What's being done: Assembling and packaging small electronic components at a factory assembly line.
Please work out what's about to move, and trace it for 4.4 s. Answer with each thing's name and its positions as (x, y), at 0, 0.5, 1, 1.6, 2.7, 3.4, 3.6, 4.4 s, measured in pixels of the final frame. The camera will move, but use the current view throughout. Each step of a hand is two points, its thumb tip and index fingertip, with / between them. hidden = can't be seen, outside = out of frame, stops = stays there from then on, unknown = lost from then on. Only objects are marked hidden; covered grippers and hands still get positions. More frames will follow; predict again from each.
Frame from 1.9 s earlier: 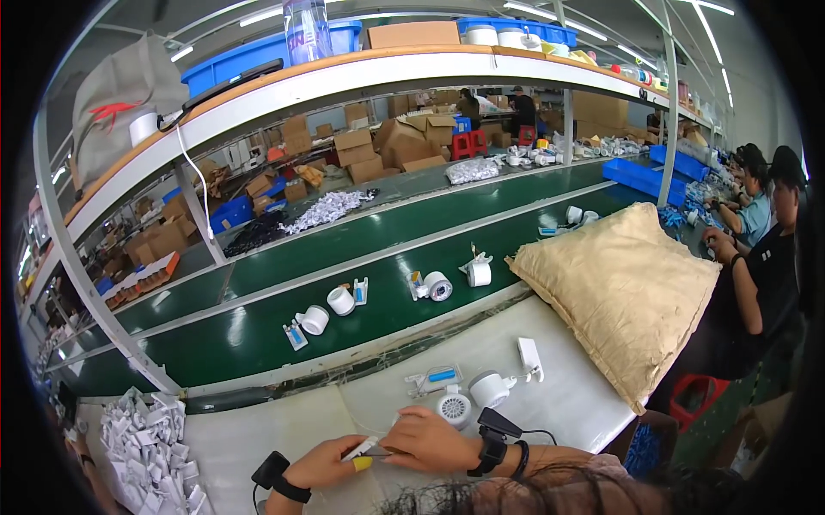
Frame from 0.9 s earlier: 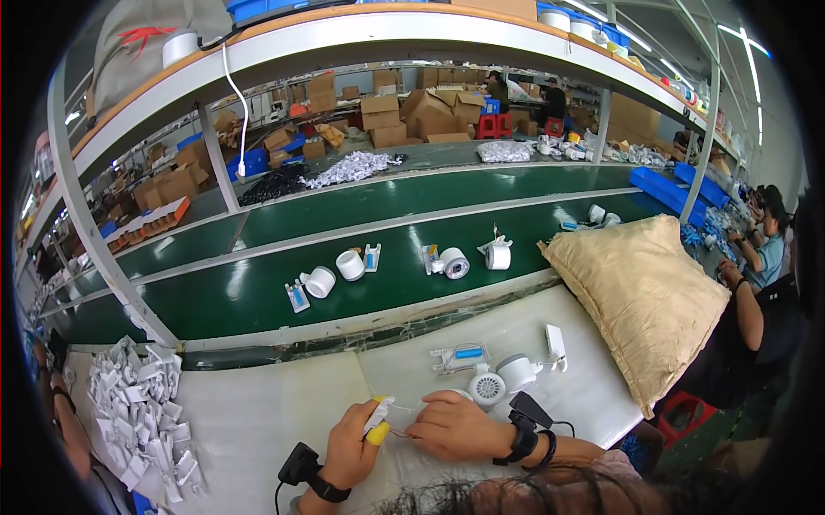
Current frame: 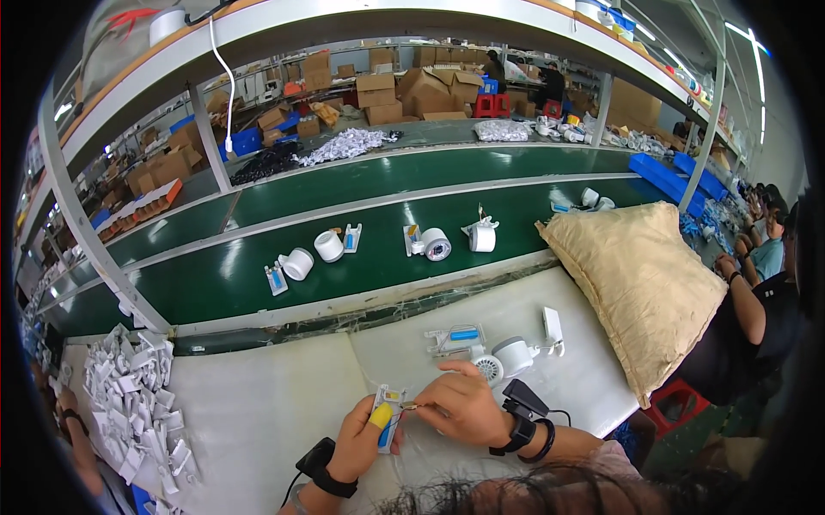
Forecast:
left hand: (386, 409)/(398, 405) (397, 418)/(403, 403) (405, 427)/(407, 403) (405, 428)/(404, 399) (418, 431)/(404, 395) (414, 430)/(406, 398) (410, 427)/(406, 399) (401, 422)/(404, 403)

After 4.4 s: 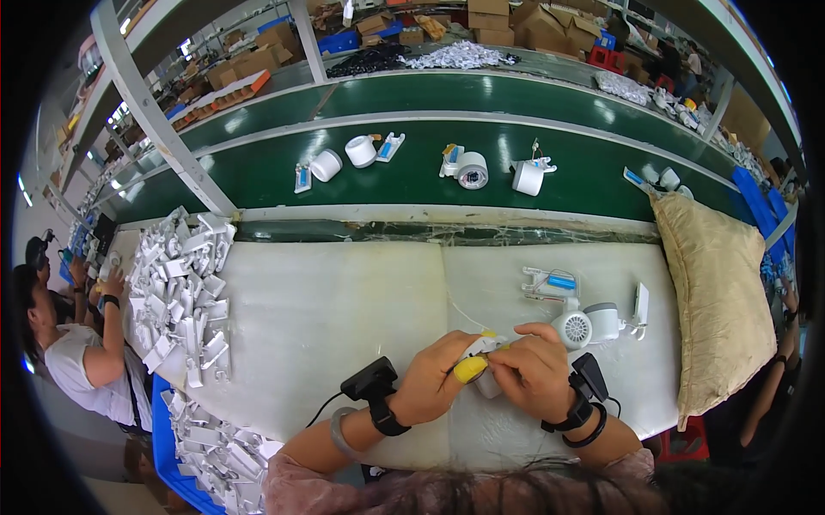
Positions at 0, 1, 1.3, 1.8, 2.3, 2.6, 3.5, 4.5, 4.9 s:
white mini fan with open battery handle: (483, 360) (393, 160) stops
white mini fan with open battery handle: (361, 151) (361, 151) (361, 151) (361, 151) (356, 125) (412, 94) (633, 357) (507, 367) (499, 361)
left hand: (478, 362)/(487, 341) (373, 150)/(367, 136) (355, 164)/(341, 147) (381, 153)/(375, 141) (343, 151)/(326, 147) (322, 115)/(323, 114) (463, 317)/(476, 301) (469, 330)/(482, 326) (477, 345)/(482, 327)
right hand: (495, 364)/(496, 358) (488, 361)/(489, 350) (482, 365)/(482, 354) (491, 368)/(490, 353) (479, 359)/(477, 343) (473, 363)/(467, 346) (486, 350)/(474, 340) (504, 374)/(488, 362) (504, 365)/(509, 352)

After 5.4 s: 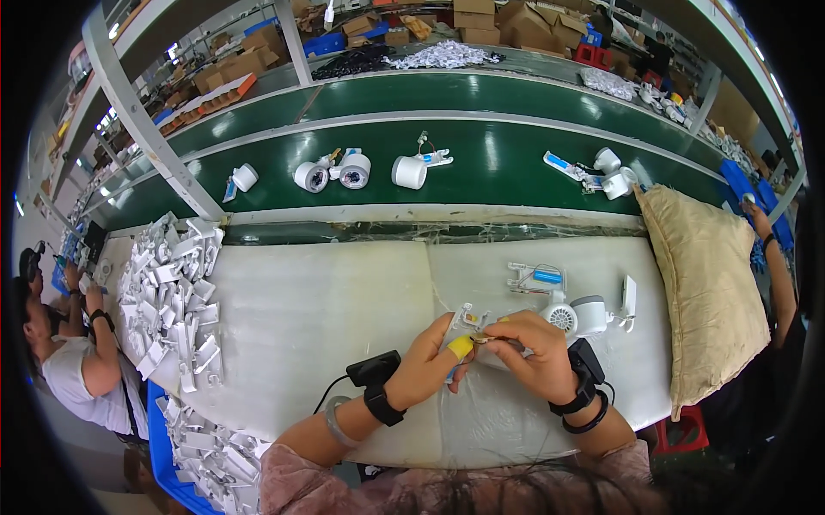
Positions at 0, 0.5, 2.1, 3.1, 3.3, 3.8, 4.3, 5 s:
white mini fan with open battery handle: (474, 340) (477, 343) (475, 337) (425, 152) stops
white mini fan with open battery handle: (353, 171) (353, 171) (353, 171) (307, 173) (290, 180) (398, 284) (499, 381) (454, 330)
left hand: (467, 339)/(475, 334) (473, 356)/(480, 332) (471, 349)/(482, 330) (318, 176)/(305, 159) (308, 191)/(294, 170) (404, 311)/(399, 266) (443, 336)/(458, 292) (438, 324)/(439, 302)
right hand: (492, 346)/(494, 334) (493, 354)/(491, 344) (488, 353)/(490, 344) (486, 345)/(490, 337) (486, 345)/(486, 339) (486, 338)/(472, 332) (472, 338)/(457, 331) (468, 373)/(448, 357)

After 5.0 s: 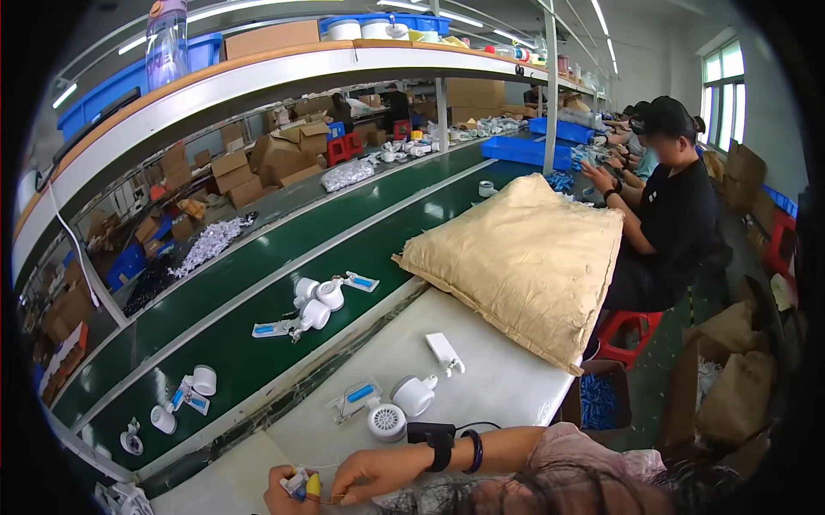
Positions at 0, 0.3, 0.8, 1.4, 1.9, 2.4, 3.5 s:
white mini fan with open battery handle: (299, 485) (304, 497) (316, 494) (297, 488) (292, 490) stops
left hand: (312, 481)/(297, 467) (318, 500)/(302, 479) (305, 482)/(320, 474) (331, 487)/(320, 464) (345, 491)/(335, 468) (346, 493)/(336, 469) (352, 489)/(339, 466)
right hand: (351, 501)/(332, 499) (353, 507)/(341, 500) (340, 479)/(326, 468) (351, 476)/(338, 471) (355, 478)/(343, 475) stops

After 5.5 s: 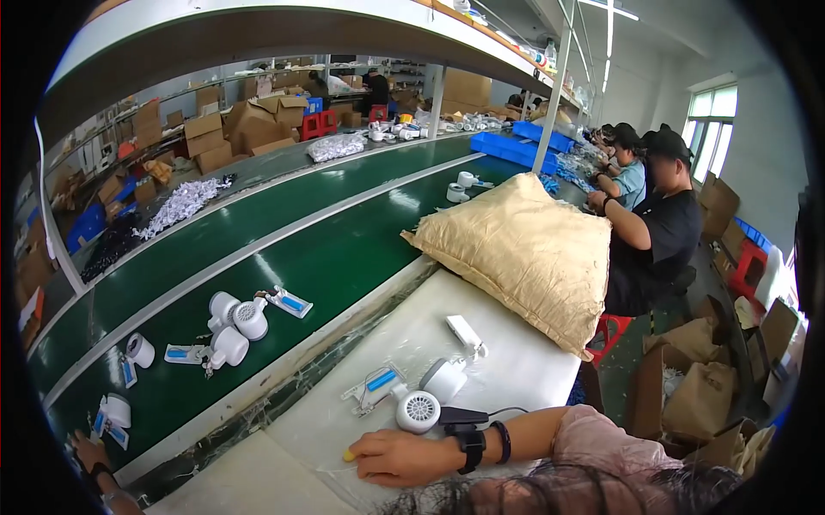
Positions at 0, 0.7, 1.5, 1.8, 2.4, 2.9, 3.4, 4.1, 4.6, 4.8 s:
white mini fan with open battery handle: (80, 444) (125, 455) (410, 489) (445, 500) (462, 503) (381, 508) outside outside stops
left hand: (94, 439)/(82, 436) (96, 435)/(112, 430) (325, 488)/(328, 471) (344, 477)/(319, 451) (351, 493)/(322, 474) (346, 475)/(347, 459) (379, 494)/(364, 467) (392, 493)/(372, 469) stops
right hand: (373, 480)/(367, 473) (380, 492)/(364, 479) (360, 475)/(368, 481) (374, 491)/(391, 497) (405, 504)/(396, 503) (394, 459)/(392, 459) (394, 476)/(389, 476) stops

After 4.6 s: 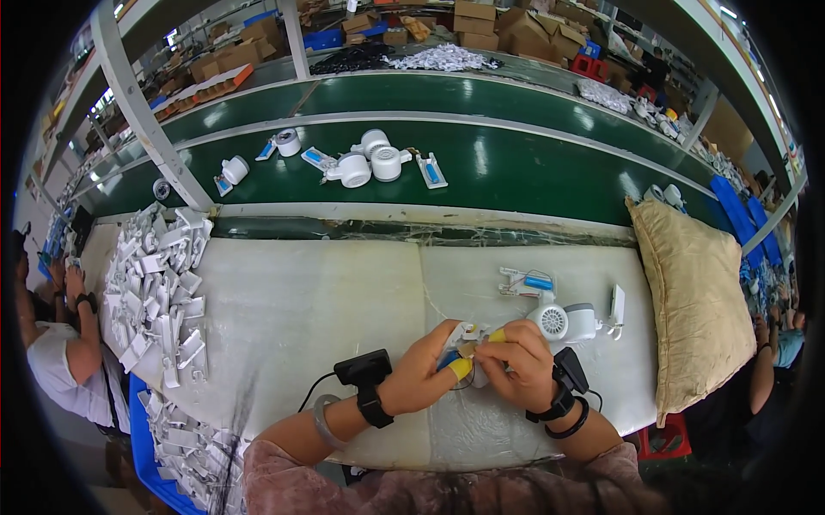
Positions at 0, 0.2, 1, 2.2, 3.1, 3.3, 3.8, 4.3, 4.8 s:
white mini fan with open battery handle: (472, 355) (472, 357) (472, 355) (478, 171) stops
white mini fan with open battery handle: (353, 170) (353, 170) (353, 170) (316, 170) (504, 373) (516, 381) (502, 389) (466, 351) (471, 354)
left hand: (467, 362)/(475, 333) (465, 366)/(473, 337) (467, 357)/(472, 328) (333, 173)/(306, 151) (457, 386)/(481, 346) (448, 346)/(434, 282) (455, 355)/(459, 334) (446, 342)/(450, 321) (452, 346)/(458, 322)
right hand: (482, 357)/(482, 349) (482, 357)/(482, 349) (480, 357)/(482, 349) (476, 340)/(476, 327) (500, 307)/(464, 315) (489, 320)/(470, 314) (474, 381)/(463, 343) (485, 355)/(492, 348) (478, 351)/(483, 345)

